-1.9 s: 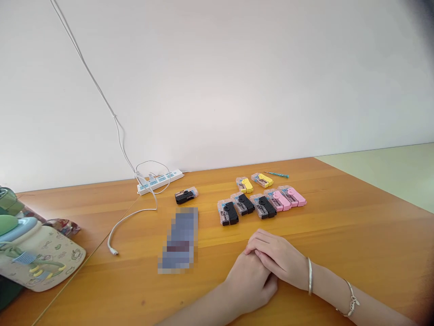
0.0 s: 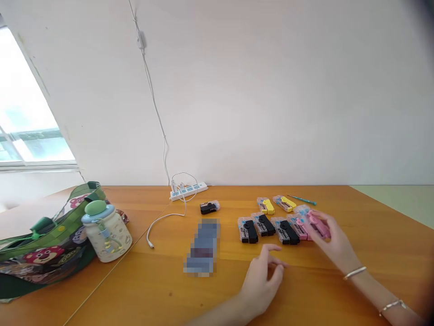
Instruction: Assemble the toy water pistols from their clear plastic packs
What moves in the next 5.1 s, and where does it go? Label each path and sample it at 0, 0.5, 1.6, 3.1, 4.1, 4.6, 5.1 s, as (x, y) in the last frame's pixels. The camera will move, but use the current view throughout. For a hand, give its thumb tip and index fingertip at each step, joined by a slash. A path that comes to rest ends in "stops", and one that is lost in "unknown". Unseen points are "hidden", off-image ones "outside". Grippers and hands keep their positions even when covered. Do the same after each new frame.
clear water pistol body with pink base: (305, 216) (266, 243) (272, 269) (279, 268) (280, 265) (285, 289) (283, 304)
pink water pistol slide: (319, 225) (283, 250) (288, 252) (285, 247) (290, 249) (299, 238) (290, 250)
left hand: (280, 267)/(281, 252) (269, 245)/(266, 234) (267, 250)/(272, 245) (279, 254)/(270, 235) (279, 258)/(276, 237) (291, 280)/(294, 267) (285, 278)/(283, 266)
right hand: (308, 227)/(311, 214) (278, 266)/(274, 237) (290, 249)/(284, 250) (291, 250)/(275, 232) (295, 250)/(286, 244) (297, 240)/(294, 233) (290, 253)/(287, 245)

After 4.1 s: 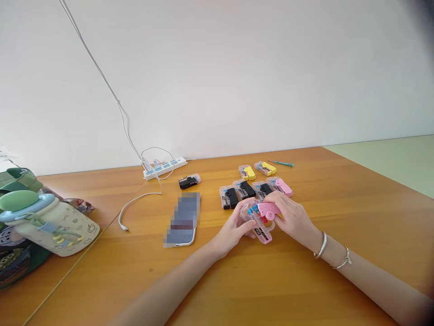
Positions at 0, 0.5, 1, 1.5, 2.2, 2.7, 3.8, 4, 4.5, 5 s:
clear water pistol body with pink base: (258, 226) (263, 245) (261, 256) (260, 252) stops
pink water pistol slide: (268, 210) (277, 199) (268, 211) (258, 214) (252, 210) (244, 207) (244, 204) (249, 205) (249, 217) (248, 222)
left hand: (258, 220)/(255, 201) (268, 237)/(271, 225) (263, 235)/(261, 225) (252, 216)/(252, 224) (251, 215)/(255, 222) (246, 211)/(249, 222) (245, 210)/(249, 215) (247, 214)/(253, 214) (243, 212)/(254, 216) (246, 217)/(252, 223)
right hand: (273, 209)/(265, 206) (274, 200)/(273, 195) (268, 213)/(265, 206) (264, 216)/(259, 207) (259, 219)/(260, 216) (253, 213)/(252, 214) (259, 208)/(255, 212) (260, 209)/(253, 212) (258, 212)/(251, 210) (257, 218)/(256, 218)

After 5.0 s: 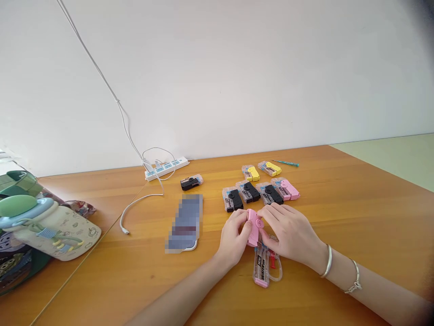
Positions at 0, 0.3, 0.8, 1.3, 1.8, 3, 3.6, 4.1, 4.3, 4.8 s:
pink water pistol slide: (253, 227) (253, 228) (253, 229) (249, 222) (245, 218) (253, 223) (252, 223) stops
left hand: (251, 221)/(257, 228) (252, 221)/(258, 228) (251, 222)/(257, 230) (249, 214)/(256, 220) (245, 211)/(251, 214) (253, 218)/(255, 225) (255, 218)/(254, 226) (255, 221)/(256, 224) (255, 222)/(256, 225) (253, 216)/(253, 218)
right hand: (262, 223)/(261, 223) (264, 226)/(264, 226) (259, 224)/(263, 229) (268, 209)/(265, 213) (261, 216)/(254, 218) (259, 214)/(261, 218) (260, 215)/(260, 219) (256, 218)/(262, 229) (258, 218)/(263, 229) (265, 221)/(267, 222)

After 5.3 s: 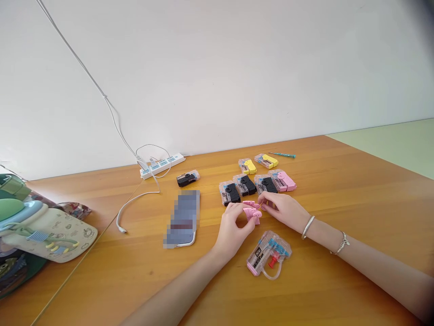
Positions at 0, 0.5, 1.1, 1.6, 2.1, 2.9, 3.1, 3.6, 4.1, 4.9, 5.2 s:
clear water pistol body with pink base: (269, 254) (269, 254) (269, 254) (269, 254) (269, 254) (252, 223) (236, 210) (241, 210) (243, 214) (243, 218) (244, 219)
pink water pistol slide: (252, 212) (253, 213) (255, 214) (256, 216) (255, 207) (269, 193) (261, 202) (258, 216) (259, 218) stops
left hand: (256, 217)/(260, 222) (257, 219)/(260, 220) (260, 219)/(262, 216) (261, 221)/(264, 220) (253, 215)/(260, 208) (254, 213)/(252, 203) (237, 199)/(237, 194) (242, 202)/(240, 198) (242, 206)/(240, 201) (245, 208)/(244, 202) (247, 209)/(245, 203)
right hand: (263, 204)/(260, 206) (262, 204)/(256, 203) (259, 206)/(260, 207) (261, 207)/(263, 213) (256, 210)/(251, 201) (262, 193)/(261, 187) (263, 193)/(252, 193) (255, 210)/(249, 204) (255, 211)/(250, 207) (254, 210)/(250, 213) (252, 211)/(251, 215)

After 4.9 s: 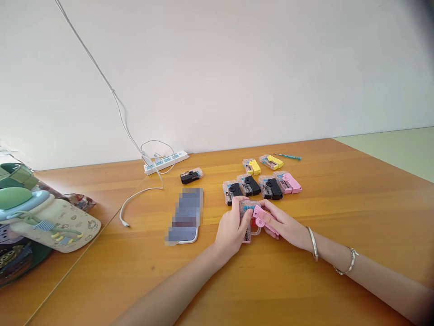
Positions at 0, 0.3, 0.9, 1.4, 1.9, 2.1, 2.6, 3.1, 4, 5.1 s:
clear water pistol body with pink base: (248, 218) (248, 219) (250, 216) (239, 204) (286, 162) (303, 167) (305, 175) stops
pink water pistol slide: (265, 221) (265, 221) (263, 216) (256, 208) (302, 168) (314, 170) (314, 175) stops
clear water pistol body with pink base: (283, 182) (283, 182) (283, 182) (283, 182) (283, 182) (283, 182) (283, 182) (282, 181) (238, 204) (249, 217)
pink water pistol slide: (293, 182) (293, 182) (293, 182) (293, 182) (293, 182) (293, 182) (293, 182) (291, 183) (255, 208) (262, 206)
left hand: (249, 208)/(248, 202) (251, 210)/(249, 203) (250, 208)/(250, 199) (252, 211)/(245, 196) (251, 214)/(261, 218) (254, 218)/(265, 223) (254, 220)/(264, 222) (253, 222)/(262, 221) (242, 199)/(241, 200) (254, 208)/(253, 203)
right hand: (259, 211)/(254, 214) (256, 212)/(255, 216) (262, 203)/(257, 206) (256, 216)/(259, 189) (289, 175)/(305, 156) (302, 174)/(312, 163) (290, 178)/(289, 171) (286, 188)/(287, 178) (261, 222)/(253, 200) (269, 206)/(254, 199)

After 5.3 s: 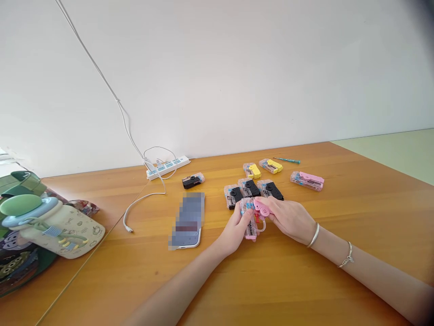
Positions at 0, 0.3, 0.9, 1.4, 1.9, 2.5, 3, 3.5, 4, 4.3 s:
clear water pistol body with pink base: (250, 220) (250, 218) (261, 228) (275, 249) (273, 253) stops
pink water pistol slide: (262, 208) (263, 206) (279, 193) (270, 207) (265, 213) (263, 214) (255, 208) (255, 212) stops
left hand: (253, 208)/(253, 207) (253, 209)/(254, 206) (266, 225)/(264, 216) (278, 250)/(279, 233) (256, 214)/(253, 209) (262, 219)/(265, 229) (257, 214)/(265, 217) (259, 218)/(261, 228) (257, 217)/(260, 232) (256, 216)/(257, 232)
right hand: (268, 209)/(256, 201) (270, 207)/(258, 198) (277, 195)/(273, 185) (270, 208)/(263, 201) (266, 216)/(266, 207) (270, 210)/(270, 214) (265, 215)/(260, 211) (268, 215)/(266, 218) (269, 220)/(268, 222) (267, 220)/(266, 222)

